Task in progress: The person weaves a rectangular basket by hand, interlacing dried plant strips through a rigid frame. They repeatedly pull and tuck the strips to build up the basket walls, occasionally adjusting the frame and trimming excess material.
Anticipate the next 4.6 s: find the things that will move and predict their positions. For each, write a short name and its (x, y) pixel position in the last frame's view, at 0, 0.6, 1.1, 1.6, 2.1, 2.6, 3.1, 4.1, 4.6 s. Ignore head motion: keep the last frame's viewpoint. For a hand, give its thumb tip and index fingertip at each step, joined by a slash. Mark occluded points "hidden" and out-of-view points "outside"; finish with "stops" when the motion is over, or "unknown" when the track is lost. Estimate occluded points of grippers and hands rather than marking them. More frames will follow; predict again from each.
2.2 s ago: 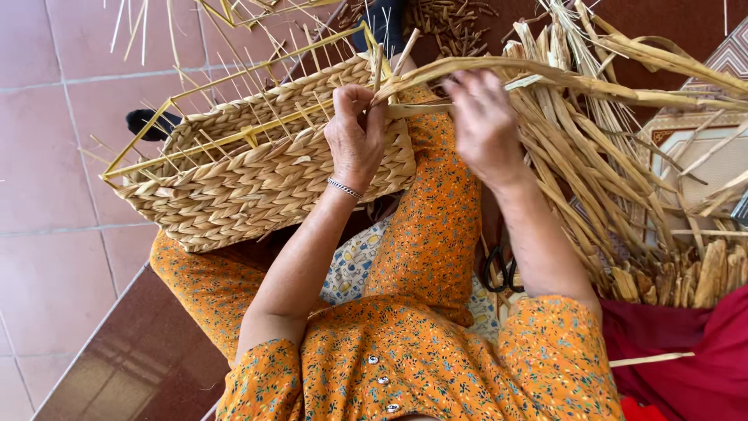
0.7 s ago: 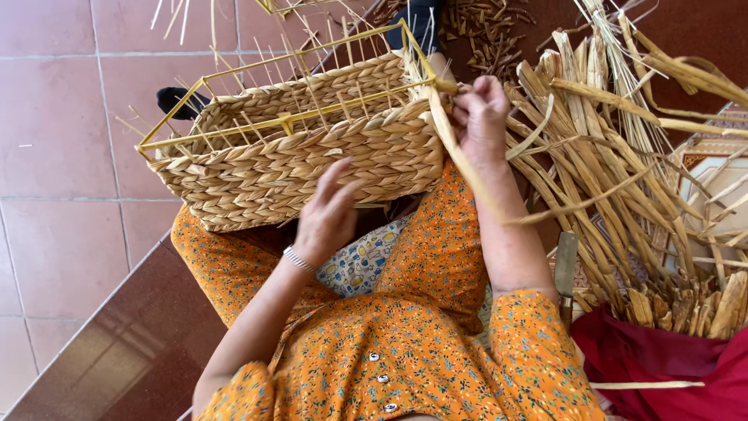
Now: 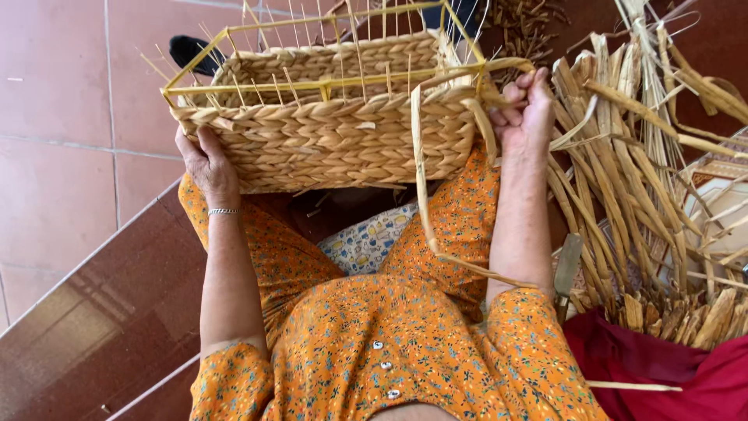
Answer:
rectangular woven basket with yellow frame: (327, 119) (333, 114) (335, 116) (341, 107) (333, 106) (380, 120) (371, 150) (360, 161) (368, 162)
left hand: (203, 128)/(189, 116) (208, 127)/(191, 112) (449, 114)/(456, 94) (468, 90)/(469, 106) (489, 82)/(466, 97) (331, 89)/(336, 109) (282, 142)/(273, 132) (322, 177)/(317, 149) (319, 179)/(313, 153)
right hand: (545, 72)/(524, 86) (631, 115)/(613, 117) (580, 126)/(568, 132) (505, 82)/(510, 81) (485, 91)/(492, 99) (418, 151)/(410, 135) (348, 192)/(345, 180) (363, 145)/(372, 149) (376, 152)/(392, 150)

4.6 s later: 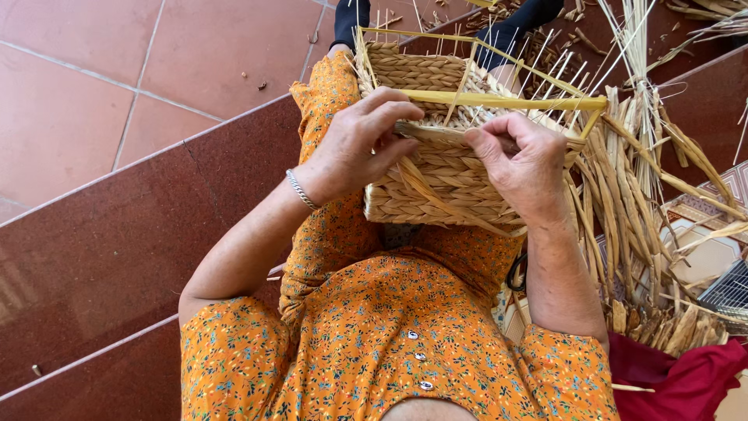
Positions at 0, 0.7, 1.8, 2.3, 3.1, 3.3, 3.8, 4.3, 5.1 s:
rectangular woven basket with yellow frame: (462, 138) (490, 134) (506, 131) (501, 135) (484, 119) (476, 116) (469, 121) (474, 120) (481, 119)
thick dried plant strip: hidden hidden hidden (631, 199) (561, 165) (540, 155) (533, 155) (527, 169) (476, 42)
orange-tan dried plant strip: (450, 210) (450, 210) (450, 210) (450, 210) (450, 210) hidden hidden hidden (455, 178)
left hand: (411, 146)/(414, 119) (429, 127)/(430, 106) (417, 133)/(426, 117) (413, 135)/(422, 121) (404, 147)/(412, 131) (404, 156)/(410, 135) (420, 108)/(424, 83) (405, 151)/(432, 117) (439, 113)/(425, 109)
right hand: (468, 131)/(480, 132) (523, 197)/(530, 202) (582, 155)/(587, 155) (627, 130)/(633, 128) (452, 129)/(472, 128) (428, 122)/(443, 125) (420, 184)/(448, 159) (508, 171)/(517, 153) (453, 167)/(457, 156)

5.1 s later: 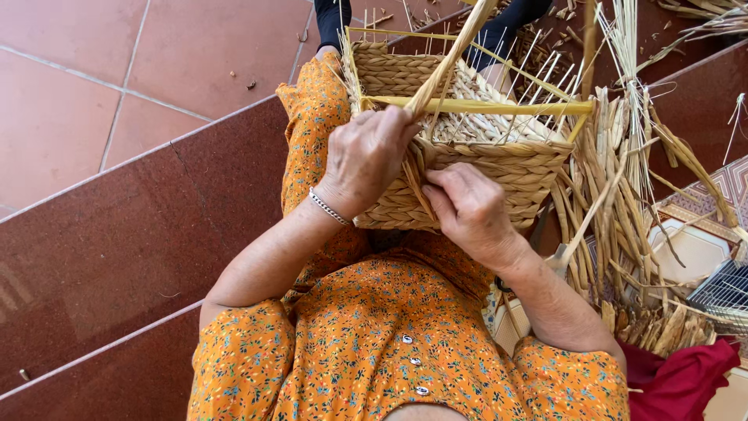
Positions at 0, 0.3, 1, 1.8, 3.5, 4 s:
rectangular woven basket with yellow frame: (458, 134) (458, 137) (462, 141) (468, 146) (468, 146) (466, 140)
thick dried plant strip: (453, 56) (480, 51) (243, 99) (338, 121) (579, 89) (544, 98)
orange-tan dried plant strip: (423, 199) (509, 241) stops
left hand: (416, 127)/(401, 122) (409, 145)/(411, 126) (428, 161)/(411, 145) (437, 183)/(426, 138) (409, 152)/(426, 144) (410, 141)/(432, 119)
right hand: (430, 181)/(433, 171) (448, 140)/(446, 131) (454, 52)/(442, 41) (442, 123)/(424, 113) (648, 54)/(648, 36) (485, 136)/(492, 146)

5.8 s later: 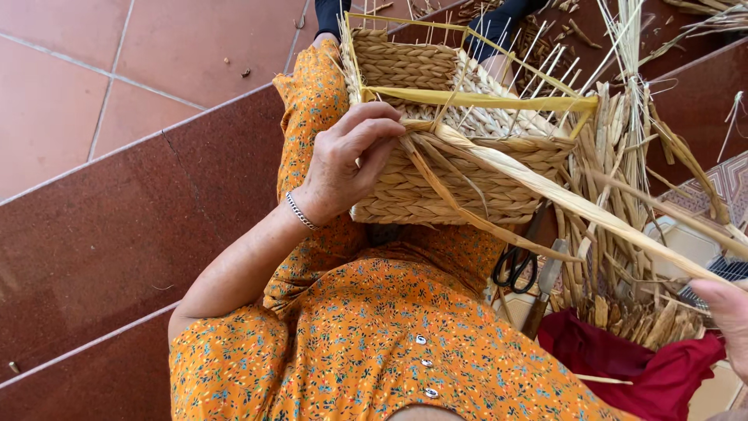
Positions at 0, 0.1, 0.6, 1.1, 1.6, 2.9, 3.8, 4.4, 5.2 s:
rectangular woven basket with yellow frame: (456, 129) (459, 130) (468, 129) (474, 130) (476, 131) (468, 138) (464, 138) (458, 140) (454, 144)
thick dried plant strip: hidden hidden (367, 284) (328, 271) (351, 281) (362, 297) (359, 305) stops
orange-tan dried plant strip: (479, 222) (479, 222) (489, 215) (582, 173) (589, 152) (596, 153) (594, 140) (563, 143) (445, 37)
long thin dried plant strip: (643, 199) (643, 199) (643, 199) hidden hidden (356, 314) (472, 278) (472, 278) (497, 273)
left hand: (394, 142)/(399, 129) (401, 147)/(408, 131) (415, 145)/(421, 140) (395, 133)/(410, 143) (410, 158)/(413, 154) (423, 175)/(411, 163) (378, 117)/(433, 97) (457, 139)/(479, 128) (415, 38)/(403, 37)

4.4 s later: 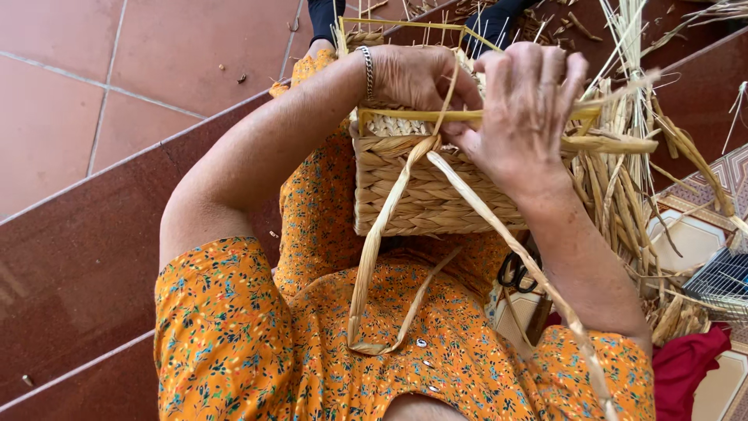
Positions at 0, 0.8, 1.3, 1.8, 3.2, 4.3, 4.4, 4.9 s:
thick dried plant strip: (356, 310) (357, 313) (356, 308) (354, 312) (353, 317) (346, 311) stops
orange-tan dried plant strip: (567, 143) (446, 29) (398, 46) (354, 62) (311, 60) (305, 35) (330, 39) (363, 113)
long thin dried plant strip: (540, 275) (499, 277) (499, 275) (513, 267) (506, 269) (491, 277) (493, 276) (497, 267)
left hand: (457, 137)/(480, 125) (415, 31)/(402, 30) outside/(394, 2) (390, 44)/(386, 9) (383, 151)/(372, 137) (387, 152)/(382, 128) (383, 148)/(385, 128) (355, 135)/(371, 106)
right hand: (447, 116)/(492, 71) (389, 166)/(427, 149) (396, 154)/(429, 147) (400, 165)/(428, 155) (395, 160)/(424, 146) (396, 149)/(424, 139) stops

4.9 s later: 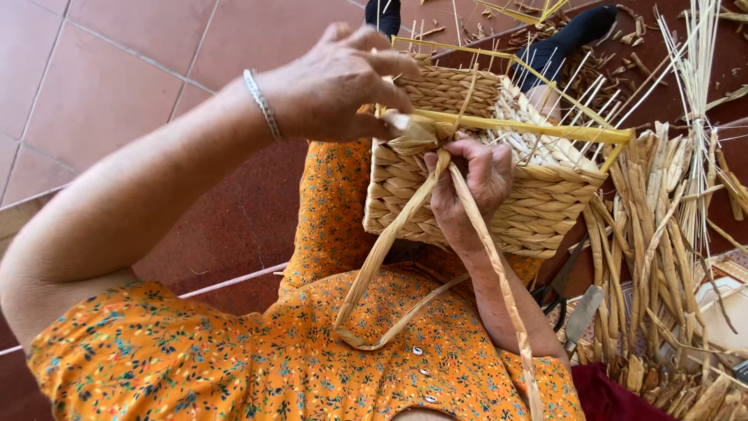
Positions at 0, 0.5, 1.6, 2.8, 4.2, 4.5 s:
rectangular woven basket with yellow frame: (484, 161) (484, 161) (475, 151) (482, 144) (491, 160) (487, 152)
thick dried plant strip: (346, 310) (347, 309) (337, 271) (565, 225) (366, 206) (366, 206)
orange-tan dried plant strip: (395, 119) (386, 102) (321, 127) (346, 146) (405, 127) (373, 93)
long thin dried plant strip: (506, 287) (506, 292) (479, 289) (646, 241) (346, 291) (346, 291)
left hand: (384, 139)/(403, 114) (434, 193)/(403, 185) (252, 210)/(225, 124) (427, 165)/(431, 110) (403, 134)/(414, 124) (378, 117)/(375, 112)
right hand: (420, 154)/(449, 149) (418, 152)/(449, 147) (434, 152)/(436, 129) (463, 136)/(470, 117) (513, 165)/(529, 162) (472, 162)/(488, 150)

